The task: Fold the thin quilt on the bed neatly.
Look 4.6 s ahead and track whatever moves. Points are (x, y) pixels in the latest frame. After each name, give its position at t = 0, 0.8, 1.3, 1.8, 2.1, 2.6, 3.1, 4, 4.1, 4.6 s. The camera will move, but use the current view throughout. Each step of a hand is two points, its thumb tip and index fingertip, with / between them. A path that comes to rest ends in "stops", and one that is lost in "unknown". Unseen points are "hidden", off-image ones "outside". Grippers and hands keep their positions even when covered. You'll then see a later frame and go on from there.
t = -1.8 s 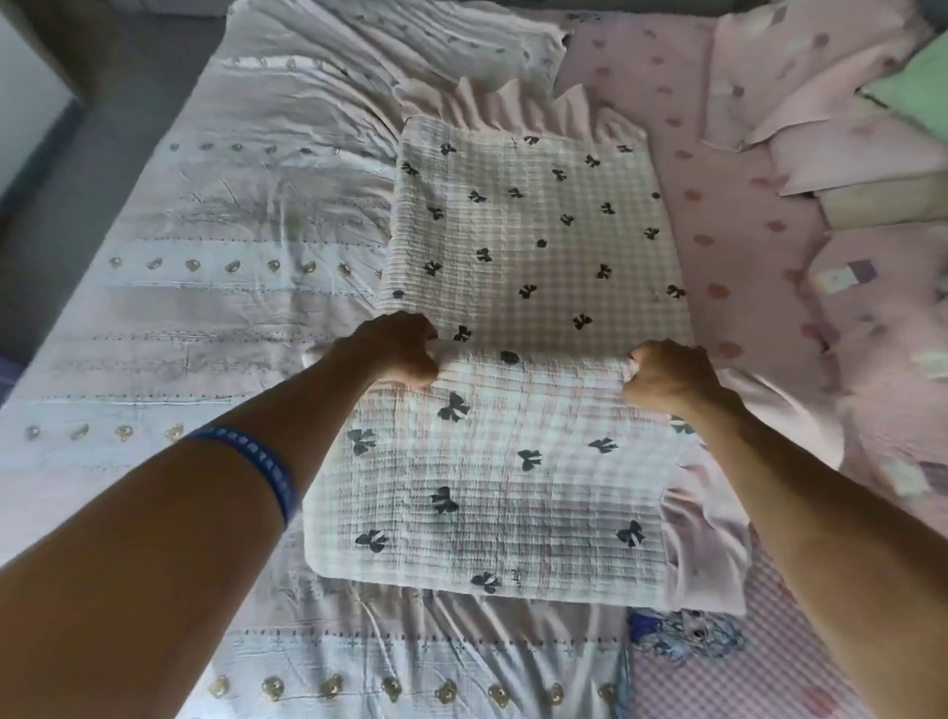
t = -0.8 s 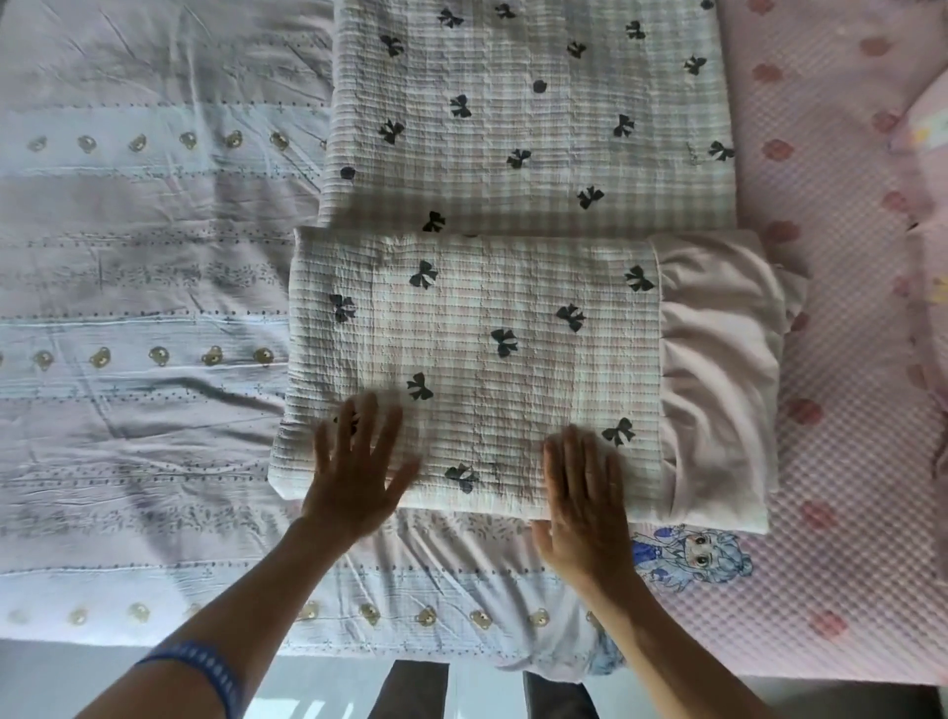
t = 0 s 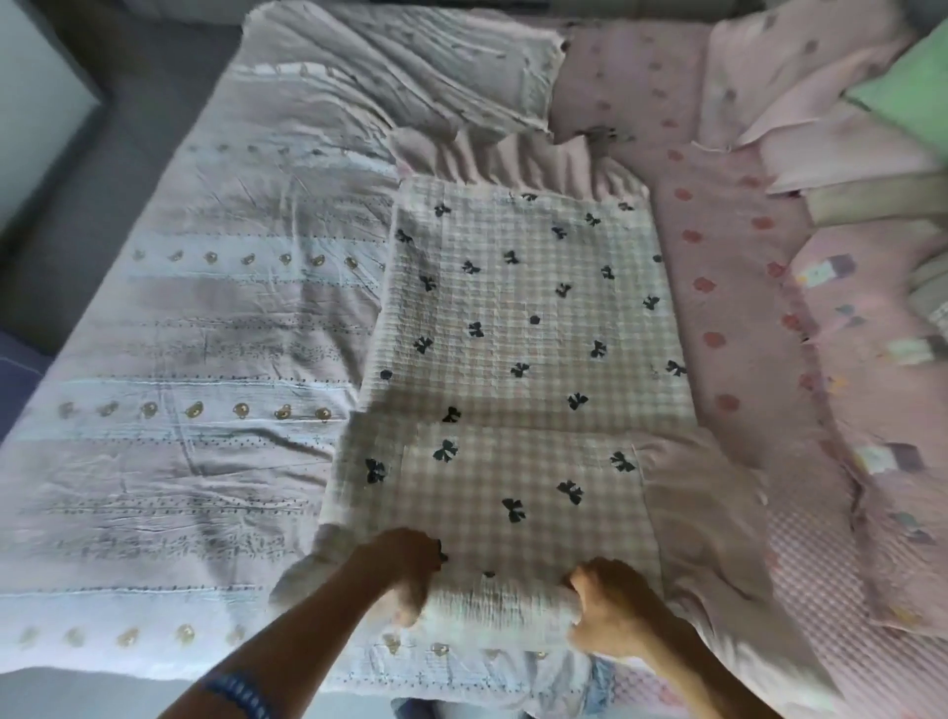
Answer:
pink checked quilt with bows: (526, 415) (527, 354) (528, 361) (526, 365) (526, 398) (540, 468) (518, 355) (523, 369) (518, 369) (514, 371)
left hand: (404, 624)/(440, 561) (459, 313)/(456, 288) (470, 447)/(459, 406) (433, 458)/(448, 437) (440, 489)/(456, 468) (412, 497)/(417, 493) (461, 414)/(460, 369) (406, 364)/(385, 357) (403, 357)/(384, 359) (401, 353)/(375, 364)
right hand: (595, 640)/(587, 624) (585, 324)/(585, 303) (553, 482)/(564, 441) (590, 474)/(578, 459) (593, 512)/(575, 506) (645, 497)/(626, 463) (571, 363)/(577, 332) (526, 407)/(548, 362) stops

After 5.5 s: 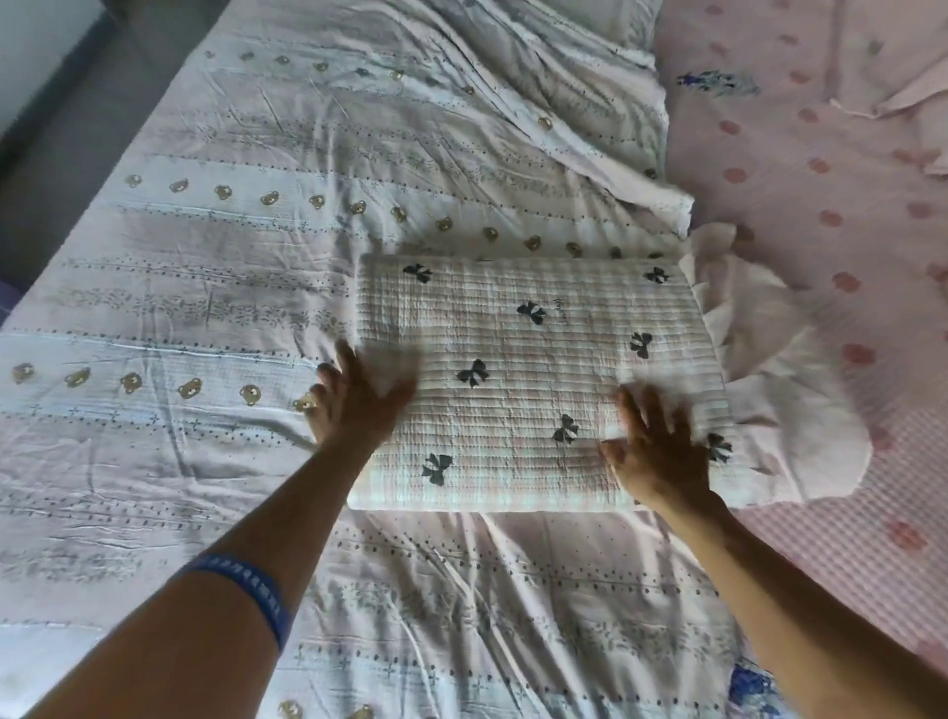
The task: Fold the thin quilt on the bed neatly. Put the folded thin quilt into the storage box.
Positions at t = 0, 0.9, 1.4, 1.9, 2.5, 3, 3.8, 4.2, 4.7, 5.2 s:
pink checked quilt with bows: (585, 385) (590, 375) (654, 353) (609, 379) (596, 385) (610, 392) (594, 393) (624, 328) (642, 383) (498, 356)
left hand: (429, 380)/(352, 345) (728, 396)/(792, 345) (796, 391)/(802, 373) (779, 413)/(800, 376) (670, 369)/(661, 352) (490, 369)/(474, 333) (445, 384)/(431, 394) (539, 325)/(503, 304) (635, 358)/(534, 341) unknown
right hand: (601, 434)/(622, 382) (776, 397)/(804, 395) (840, 389)/(820, 370) (739, 304)/(733, 309) (742, 365)/(768, 360) (545, 424)/(561, 357) (534, 430)/(554, 361) (587, 398)/(598, 342) (729, 547)/(670, 586) (739, 450)/(654, 399)

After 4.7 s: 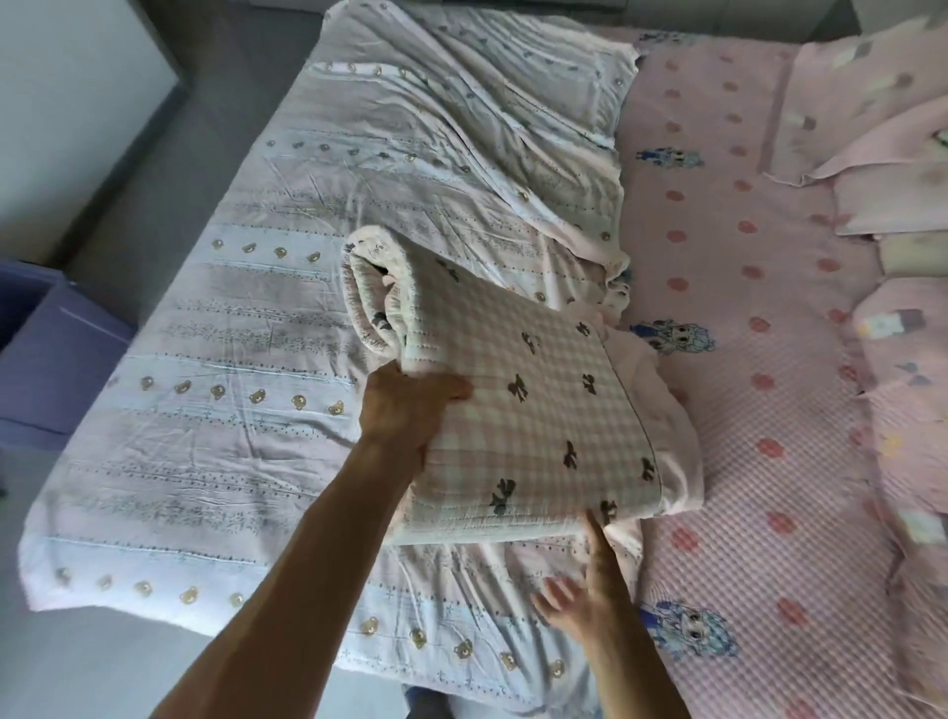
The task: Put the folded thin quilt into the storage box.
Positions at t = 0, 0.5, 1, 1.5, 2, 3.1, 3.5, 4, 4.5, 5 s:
pink checked quilt with bows: (518, 400) (398, 391) outside outside outside outside outside outside outside (20, 358)
left hand: (479, 389)/(446, 379) (339, 431)/(300, 390) outside outside outside outside outside outside outside outside
right hand: (578, 499)/(558, 532) (508, 428)/(501, 408) outside/(75, 426) outside outside outside outside outside/(16, 296) outside (42, 321)/(20, 304)

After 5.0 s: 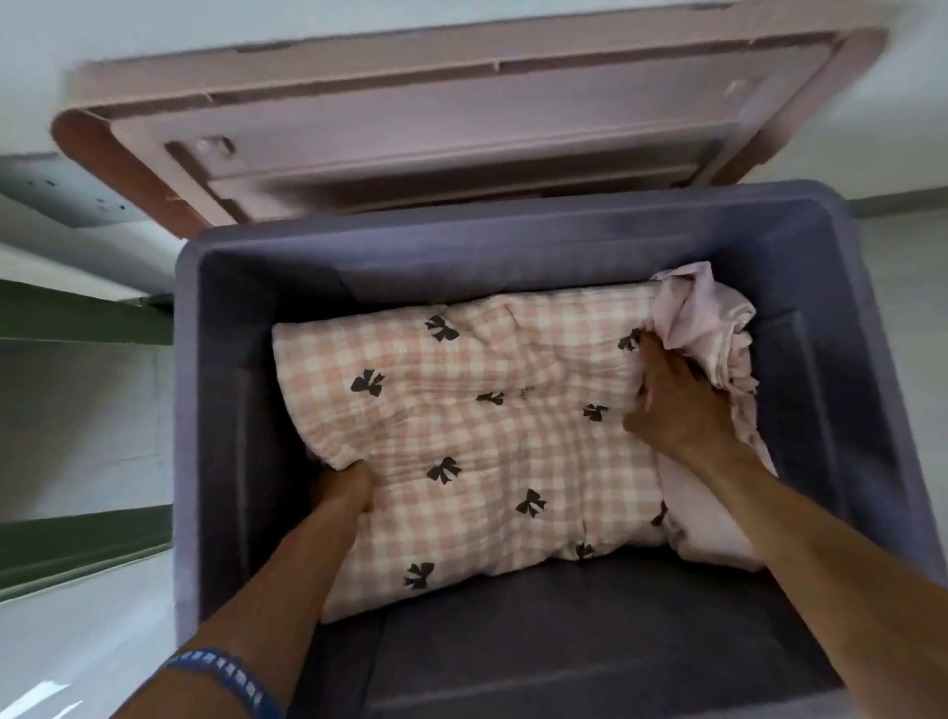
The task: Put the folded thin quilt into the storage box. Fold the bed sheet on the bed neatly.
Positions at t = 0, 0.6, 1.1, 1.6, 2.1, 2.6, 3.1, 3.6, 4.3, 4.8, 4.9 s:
pink checked quilt with bows: (518, 437) (538, 449) (540, 430) (536, 433) (545, 436) (536, 426) (548, 424) (551, 426) (573, 394) stops
left hand: (361, 475)/(372, 482) (365, 437)/(348, 365) (401, 420)/(420, 338) (426, 551)/(403, 474) (459, 430)/(465, 389) (468, 460)/(475, 348) (398, 496)/(422, 386) (399, 506)/(406, 474) outside unknown
right hand: (624, 419)/(644, 334) (652, 352)/(630, 308) (639, 368)/(628, 298) (678, 511)/(673, 486) (566, 413)/(543, 358) (569, 425)/(541, 337) (674, 415)/(660, 321) (687, 491)/(662, 451) (520, 666)/(545, 230) unknown

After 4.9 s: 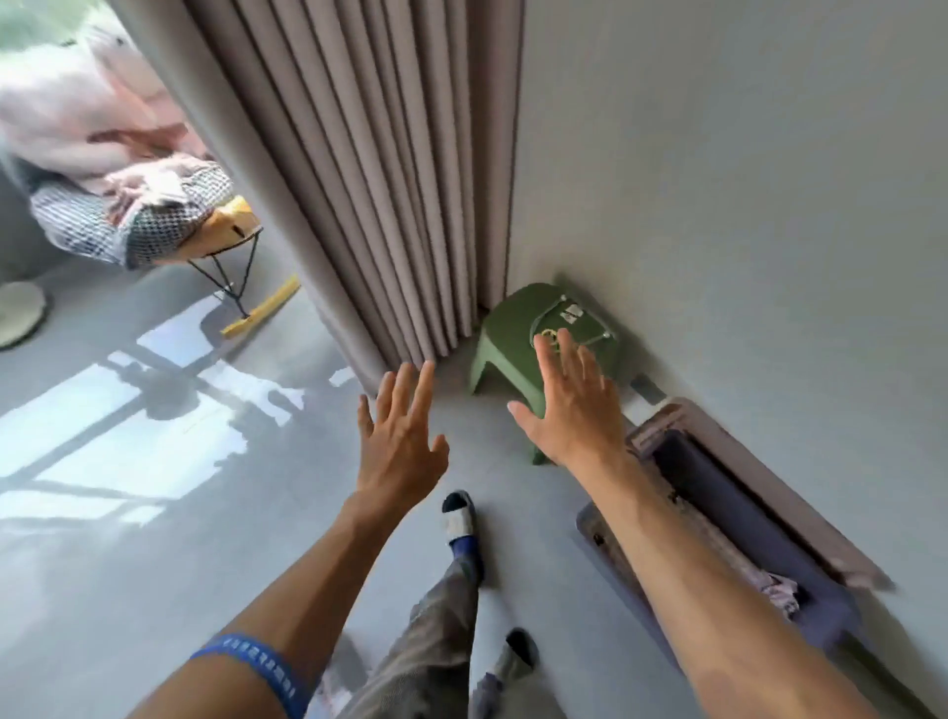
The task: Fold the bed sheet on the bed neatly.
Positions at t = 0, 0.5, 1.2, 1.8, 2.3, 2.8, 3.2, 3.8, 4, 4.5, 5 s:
left hand: (441, 432)/(425, 356) outside outside outside outside outside outside outside outside outside outside
right hand: (512, 395)/(545, 327) (8, 502)/outside outside outside outside outside outside outside outside outside outside

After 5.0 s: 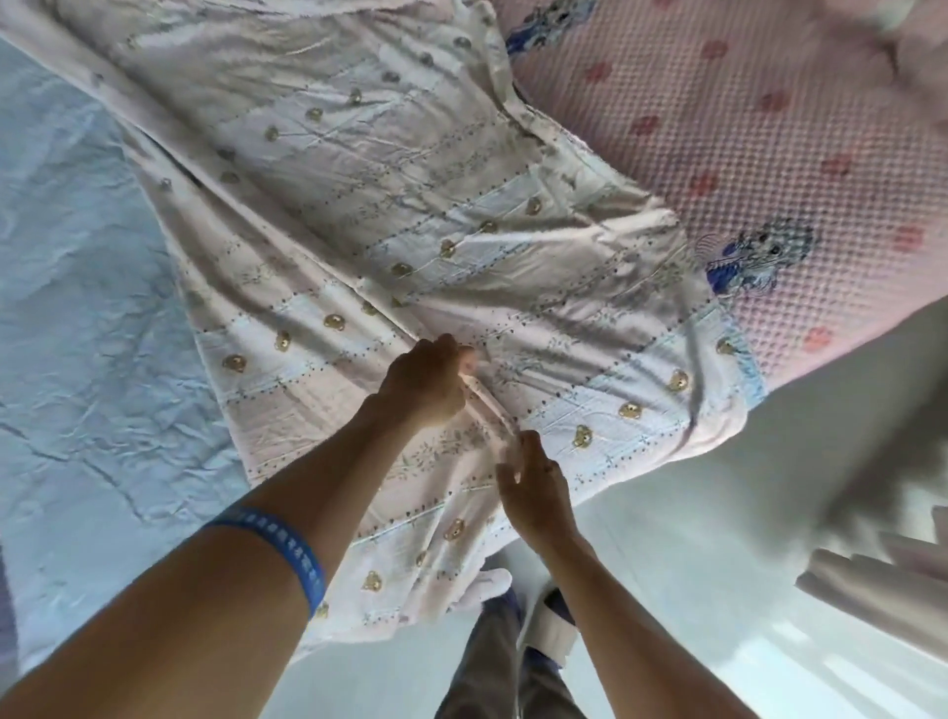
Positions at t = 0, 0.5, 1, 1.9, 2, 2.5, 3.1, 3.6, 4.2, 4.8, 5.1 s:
striped bear-print bed sheet: (400, 267) (409, 251) (453, 212) (518, 211) (507, 213) (485, 206) (532, 152) (434, 172) (399, 192) (406, 171) (407, 197)
left hand: (454, 381)/(471, 365) (461, 336)/(458, 346) (559, 213)/(558, 221) (579, 202)/(569, 213) (577, 205)/(566, 218) (583, 195)/(573, 205) (582, 181)/(586, 183) (544, 202)/(552, 160) (502, 193)/(487, 166) (565, 125)/(550, 148) (581, 120)/(579, 142)
right hand: (504, 459)/(509, 447) (570, 457)/(580, 486) (663, 355)/(666, 373) (696, 470)/(700, 458) (685, 433)/(697, 441) (686, 355)/(684, 364) (760, 379)/(784, 407) (668, 304)/(682, 281) (532, 122)/(543, 122) (467, 96)/(474, 91) (534, 52)/(538, 77)

